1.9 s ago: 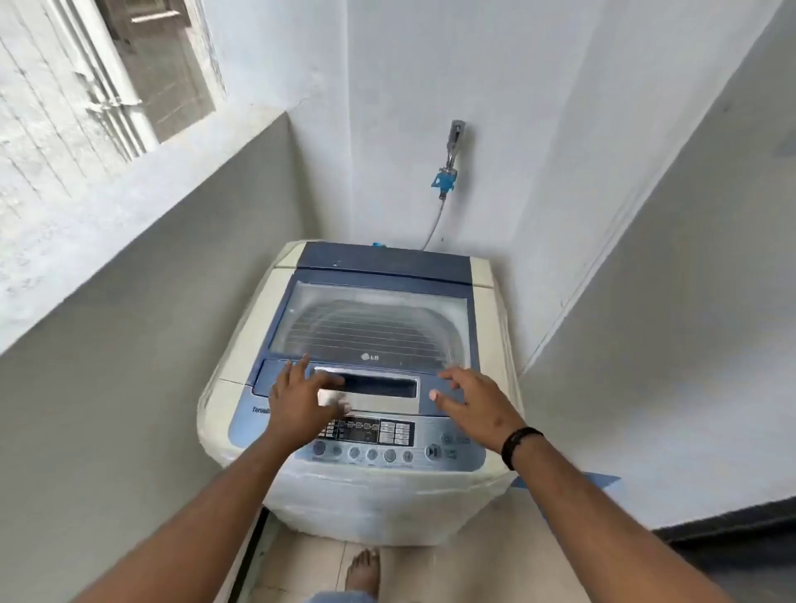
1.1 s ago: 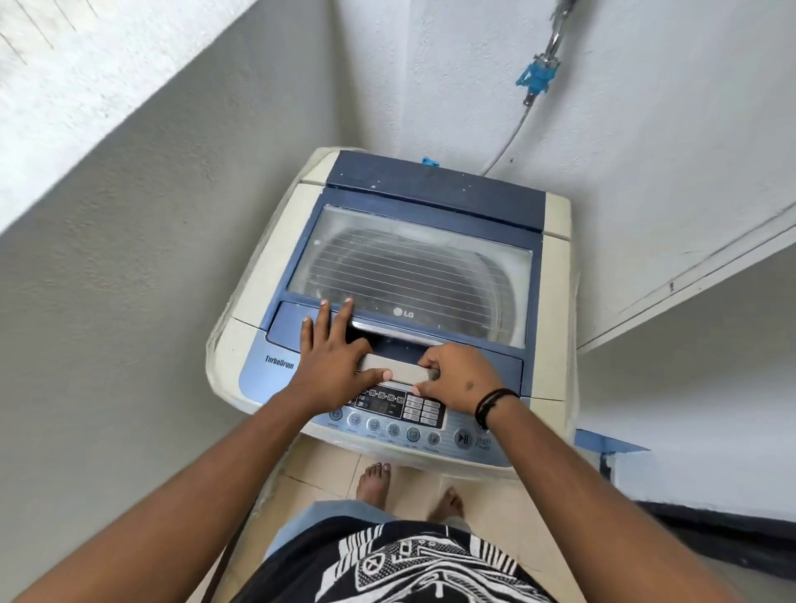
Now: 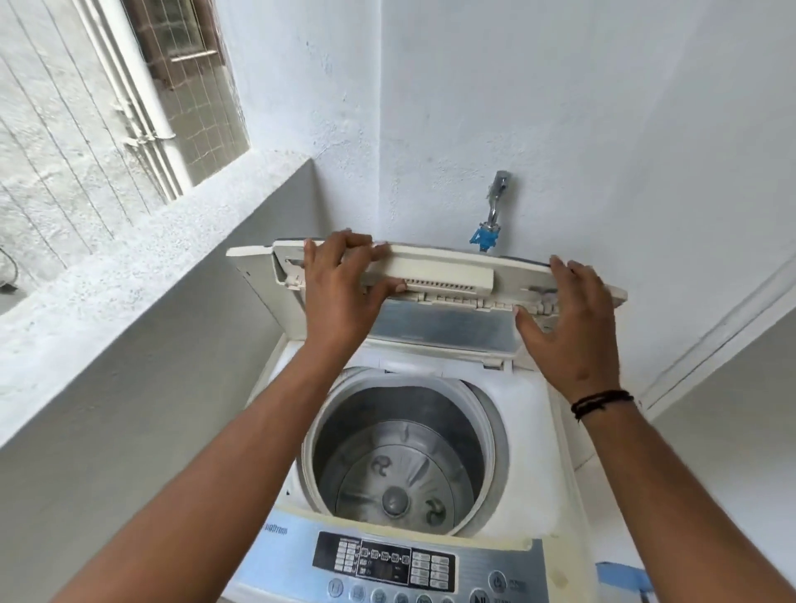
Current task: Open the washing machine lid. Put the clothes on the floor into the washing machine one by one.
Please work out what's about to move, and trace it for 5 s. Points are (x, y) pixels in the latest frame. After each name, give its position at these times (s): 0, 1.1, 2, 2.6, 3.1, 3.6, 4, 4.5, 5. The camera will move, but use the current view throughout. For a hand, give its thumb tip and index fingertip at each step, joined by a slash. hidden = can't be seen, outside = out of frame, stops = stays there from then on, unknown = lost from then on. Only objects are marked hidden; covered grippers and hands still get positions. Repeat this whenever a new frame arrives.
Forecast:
washing machine lid: (429, 305) (424, 271) (424, 273) (426, 284) stops
left hand: (398, 282)/(383, 252) (393, 230)/(406, 189) (426, 278)/(418, 223) (555, 481)/(553, 483) outside unknown
right hand: (521, 311)/(555, 263) (534, 270)/(531, 222) (527, 305)/(532, 263) (654, 532)/(621, 505) outside unknown

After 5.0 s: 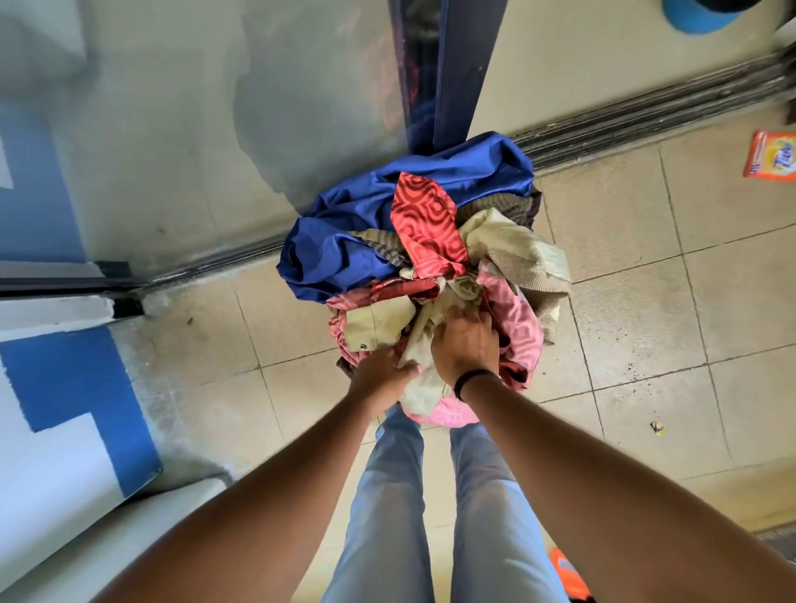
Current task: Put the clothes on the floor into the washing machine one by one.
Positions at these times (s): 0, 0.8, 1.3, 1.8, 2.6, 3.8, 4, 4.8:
small beige cloth: (423, 342) (550, 470) hidden outside hidden outside outside outside
left hand: (419, 365)/(406, 366) (396, 444)/(352, 377) (447, 484)/(441, 468) outside unknown

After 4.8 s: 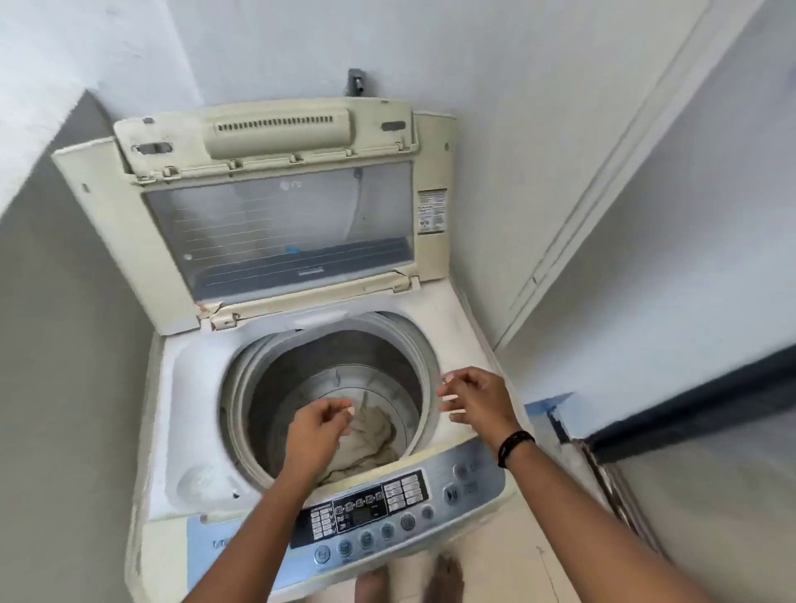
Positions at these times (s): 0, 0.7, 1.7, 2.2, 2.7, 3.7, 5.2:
left hand: (350, 413)/(352, 411) outside outside outside outside outside outside
right hand: (450, 380)/(443, 384) outside outside outside outside unknown

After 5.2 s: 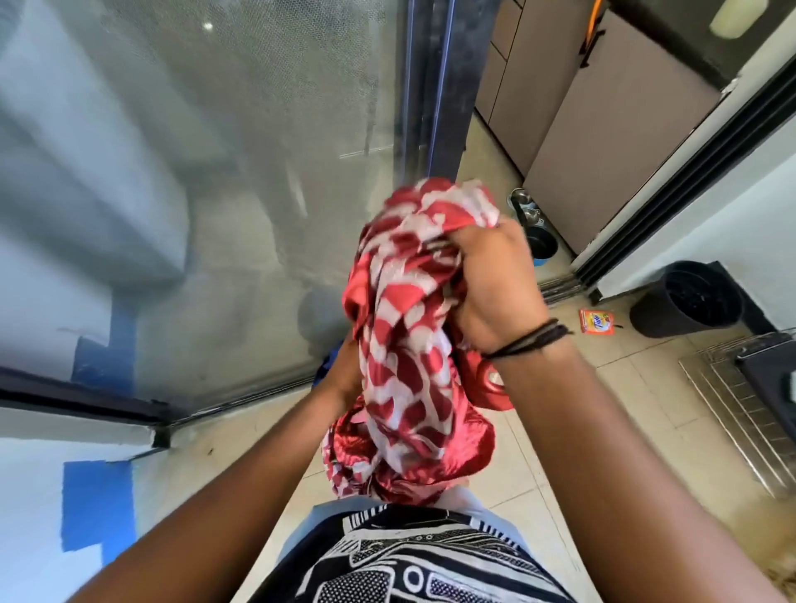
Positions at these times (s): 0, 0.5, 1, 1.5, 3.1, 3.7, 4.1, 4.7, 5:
red patterned curtain: (410, 348) (421, 414) (436, 319) (420, 404) (392, 298) (391, 374) (390, 327) (231, 323) outside
left hand: (367, 336)/(385, 344) (427, 359)/(431, 350) (461, 225)/(463, 230) (417, 464)/(400, 341) (358, 257)/(372, 269) (369, 337)/(374, 311) (318, 250)/(323, 239) outside unknown
right hand: (433, 236)/(417, 214) (452, 318)/(436, 337) (416, 349)/(428, 333) (400, 351)/(396, 348) (409, 198)/(398, 182) (380, 258)/(375, 240) unknown

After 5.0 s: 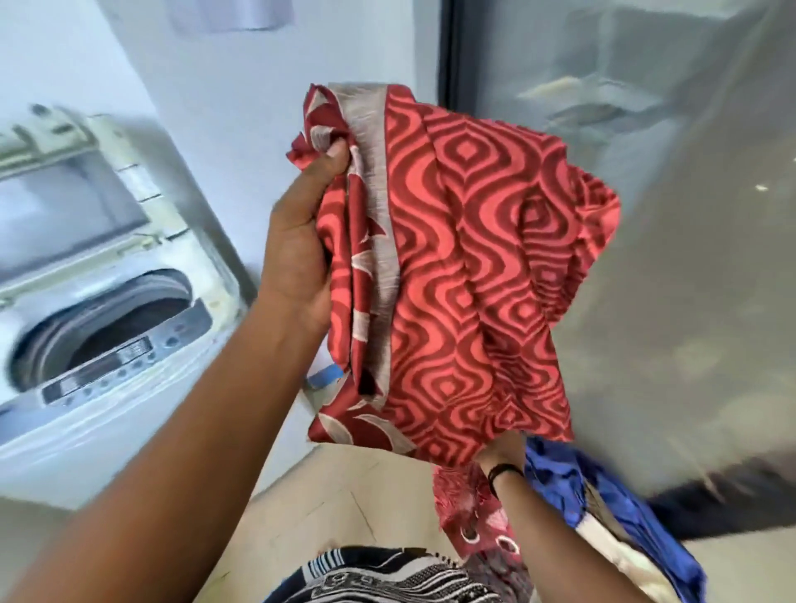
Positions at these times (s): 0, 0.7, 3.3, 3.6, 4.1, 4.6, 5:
red patterned curtain: (454, 274) (100, 294) (129, 327) (176, 366) (158, 357) (145, 359) (145, 359)
left hand: (359, 162)/(394, 158) outside (39, 319)/(52, 327) (39, 367)/(56, 366) outside (96, 305)/(101, 303) (255, 297)/(259, 295)
right hand: (482, 437)/(484, 436) (121, 179)/(91, 184) (24, 229)/(13, 218) (122, 287)/(127, 288) (99, 285)/(118, 276) (129, 275)/(132, 279) (273, 280)/(272, 284)

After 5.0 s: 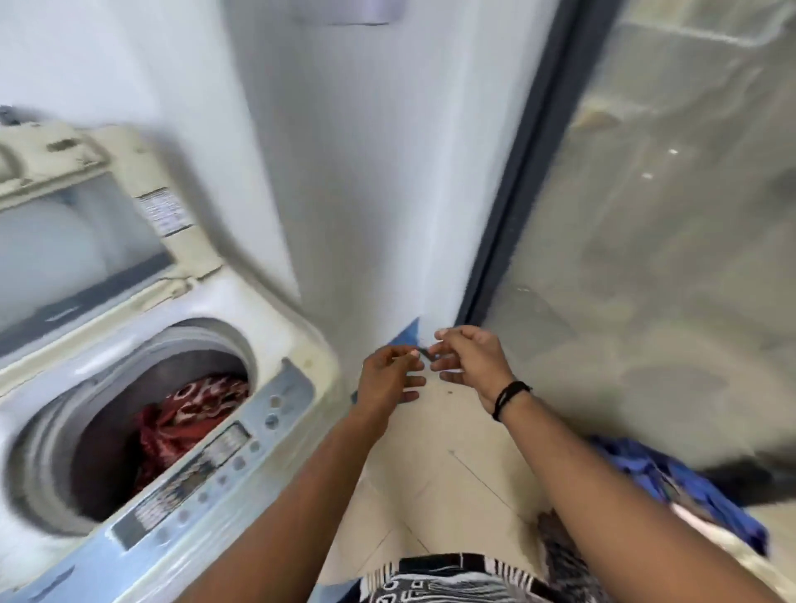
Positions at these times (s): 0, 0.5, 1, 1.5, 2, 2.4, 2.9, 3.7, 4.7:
maroon plaid cloth: (566, 553) (566, 553) (566, 553) (566, 553) (555, 577) (580, 569) (677, 570) (752, 507) (388, 297)
left hand: (414, 356)/(420, 354) (649, 452)/(649, 447) (705, 488)/(699, 486) (680, 552)/(670, 545) (649, 592)/(652, 595) (654, 578)/(657, 590) (781, 544)/(763, 529) outside (396, 273)/(354, 293)
right hand: (438, 335)/(435, 339) (685, 468)/(677, 472) outside/(783, 599) outside outside outside/(671, 599) outside outside (484, 167)/(500, 193)

